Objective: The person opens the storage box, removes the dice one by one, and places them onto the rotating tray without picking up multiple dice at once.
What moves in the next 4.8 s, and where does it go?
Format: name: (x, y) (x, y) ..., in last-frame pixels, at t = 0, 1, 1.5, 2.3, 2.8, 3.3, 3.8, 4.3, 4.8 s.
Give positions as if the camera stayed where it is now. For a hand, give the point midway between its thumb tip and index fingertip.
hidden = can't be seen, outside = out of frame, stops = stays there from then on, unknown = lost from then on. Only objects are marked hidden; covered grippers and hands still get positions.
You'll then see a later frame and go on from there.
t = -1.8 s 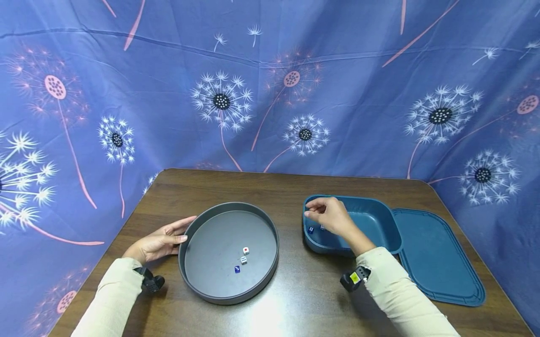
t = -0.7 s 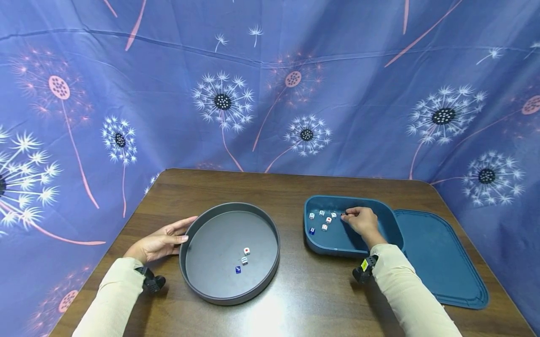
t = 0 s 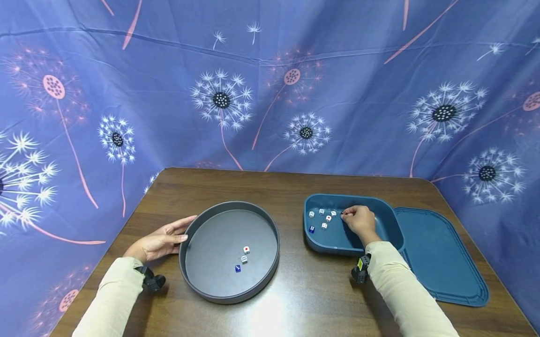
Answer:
red die: (343, 214) (344, 208) (325, 192) (260, 216) (235, 240) (232, 250) (232, 253) stops
right hand: (351, 217) (352, 209) (331, 195) (263, 221) (239, 245) (236, 255) (236, 258) (236, 255) (236, 253)

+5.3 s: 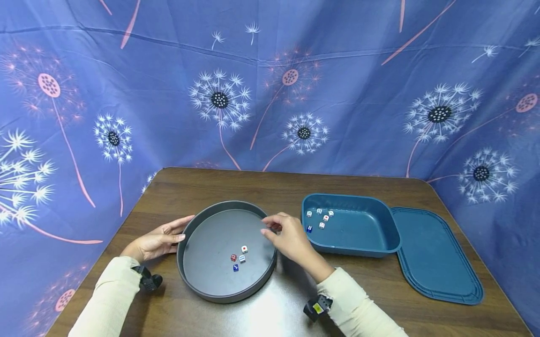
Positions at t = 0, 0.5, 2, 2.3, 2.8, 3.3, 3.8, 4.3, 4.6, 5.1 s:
white die: (321, 226) (321, 226) (321, 226) (322, 224) (322, 223) (319, 212) (283, 213) (239, 238) (225, 252) (223, 261)
right hand: (266, 229) (311, 214) (329, 230) (329, 230) (330, 228) (326, 216) (288, 217) (244, 241) (231, 256) (228, 265)

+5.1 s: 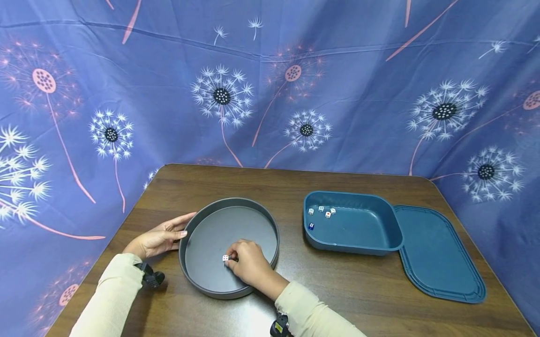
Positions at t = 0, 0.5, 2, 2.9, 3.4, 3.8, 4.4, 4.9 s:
blue die: (311, 226) (311, 226) (311, 226) (311, 226) (312, 226) (312, 226) (313, 225) (314, 211)
right hand: (230, 263) (230, 264) (294, 214) (319, 226) (319, 231) (319, 231) (321, 230) (322, 216)

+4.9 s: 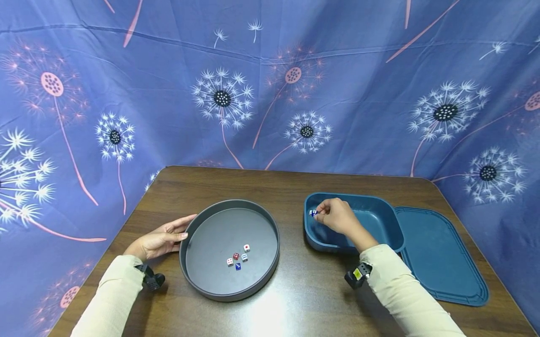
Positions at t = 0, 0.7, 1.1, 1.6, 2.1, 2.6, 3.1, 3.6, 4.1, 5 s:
blue die: (314, 213) (267, 219) (245, 229) (235, 239) (237, 242) stops
right hand: (321, 217) (272, 222) (250, 233) (240, 244) (242, 247) (242, 248) (242, 243) (244, 237) (282, 212) (343, 209)

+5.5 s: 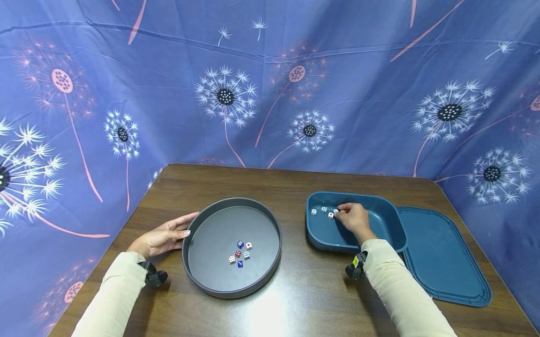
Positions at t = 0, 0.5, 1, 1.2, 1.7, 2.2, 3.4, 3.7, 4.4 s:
white die: (336, 212) (335, 211) (337, 211) (339, 211) (321, 200) (262, 218) (223, 263) stops
right hand: (344, 213) (343, 215) (344, 215) (345, 214) (326, 201) (265, 221) (225, 267) stops

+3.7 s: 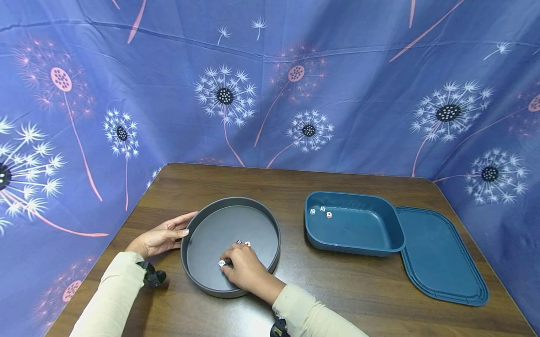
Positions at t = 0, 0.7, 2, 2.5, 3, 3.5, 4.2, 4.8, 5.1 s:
white die: (329, 214) (329, 214) (329, 214) (329, 214) (329, 215) (328, 215) (331, 214) (307, 203) (276, 213)
right hand: (224, 267) (224, 265) (315, 201) (335, 210) (333, 219) (335, 219) (336, 218) (311, 208) (280, 218)

